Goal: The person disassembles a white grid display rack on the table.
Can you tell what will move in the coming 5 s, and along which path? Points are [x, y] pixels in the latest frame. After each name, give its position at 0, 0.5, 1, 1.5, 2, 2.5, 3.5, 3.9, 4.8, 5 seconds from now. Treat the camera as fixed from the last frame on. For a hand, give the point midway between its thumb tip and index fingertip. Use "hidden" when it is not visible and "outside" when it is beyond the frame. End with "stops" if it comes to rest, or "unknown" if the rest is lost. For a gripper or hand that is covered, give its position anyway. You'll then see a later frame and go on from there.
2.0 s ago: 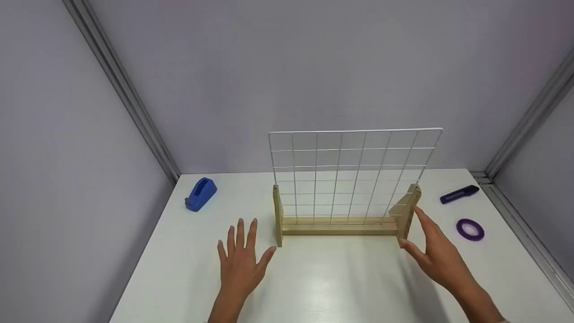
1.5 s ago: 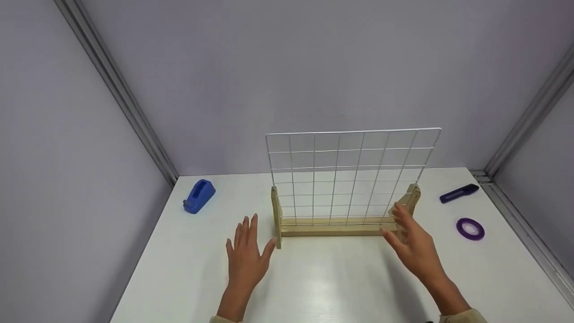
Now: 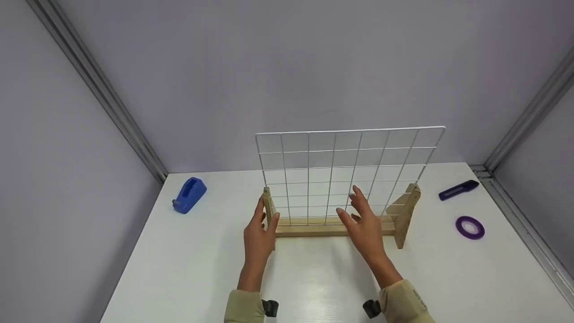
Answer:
white wire grid panel: [341, 181] [341, 181] [341, 181] [342, 182] [342, 182] [342, 182] [345, 165] [345, 160] [351, 144] [351, 139]
right hand: [345, 197] [338, 189] [335, 186] [337, 184] [338, 183] [339, 184] [340, 170] [341, 163] [342, 151] [342, 147]

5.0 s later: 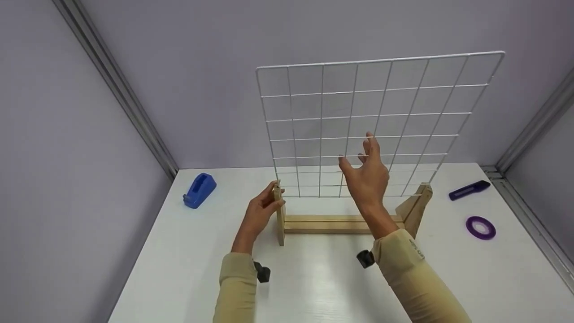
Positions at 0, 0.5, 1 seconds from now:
white wire grid panel: [363, 135] [370, 128] [372, 115]
right hand: [353, 144] [355, 138] [359, 127]

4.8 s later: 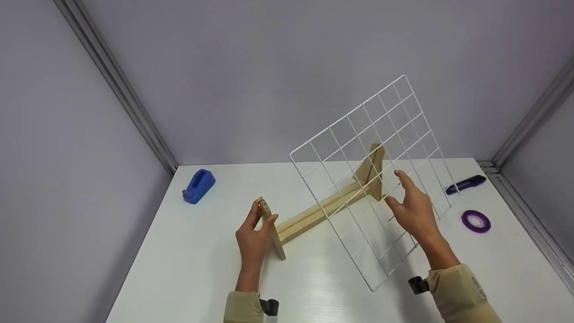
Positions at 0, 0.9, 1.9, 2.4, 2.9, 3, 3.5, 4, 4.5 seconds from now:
white wire grid panel: [381, 185] [383, 201] [387, 222] [385, 231] [385, 236] [386, 237] [387, 240] [387, 243] [388, 246]
wooden rack stand: [326, 210] [321, 208] [316, 206] stops
left hand: [268, 205] [266, 211] [263, 216] stops
right hand: [392, 182] [396, 196] [395, 215] [393, 224] [393, 231] [394, 231] [394, 235] [393, 240] [395, 241]

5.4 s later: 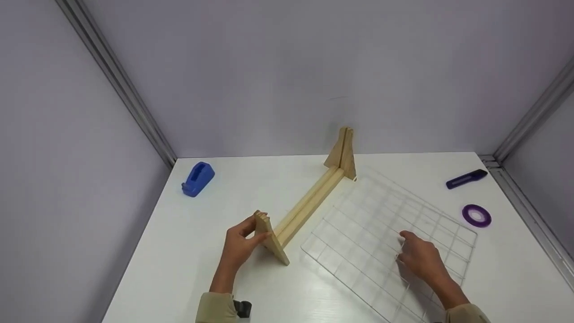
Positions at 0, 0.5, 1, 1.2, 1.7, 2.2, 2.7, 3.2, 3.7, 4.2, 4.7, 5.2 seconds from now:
left hand: [270, 220] [270, 223] [270, 225] [269, 225] [270, 226] [269, 225] [269, 226] [268, 227] [277, 228] [277, 231] [276, 233] [274, 237]
right hand: [399, 242] [399, 245] [399, 247] [399, 247] [399, 247] [398, 250] [395, 253] [384, 241] [369, 245] [366, 255] stops

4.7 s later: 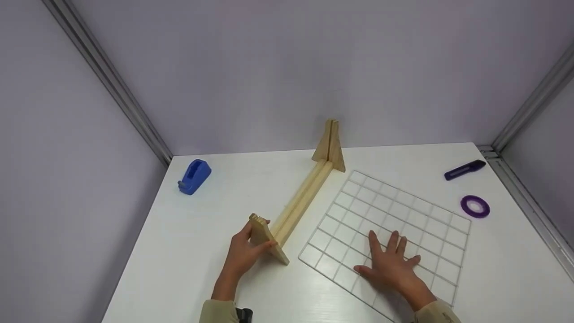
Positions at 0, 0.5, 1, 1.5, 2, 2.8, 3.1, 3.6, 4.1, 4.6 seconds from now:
white wire grid panel: [388, 238] [388, 235] [386, 232] [383, 227] [383, 224] [382, 223] [383, 223] [383, 221] [381, 220] [378, 217]
wooden rack stand: [304, 198] [300, 201] [297, 203] [293, 204] [287, 204] [285, 205] stops
left hand: [273, 229] [271, 232] [266, 237] [265, 240] [265, 244] [272, 242] [275, 250] [276, 252] [279, 256] [282, 259]
right hand: [362, 247] [364, 245] [364, 244] [363, 240] [364, 237] [378, 234] [373, 241] [375, 241] [375, 238] [375, 235]

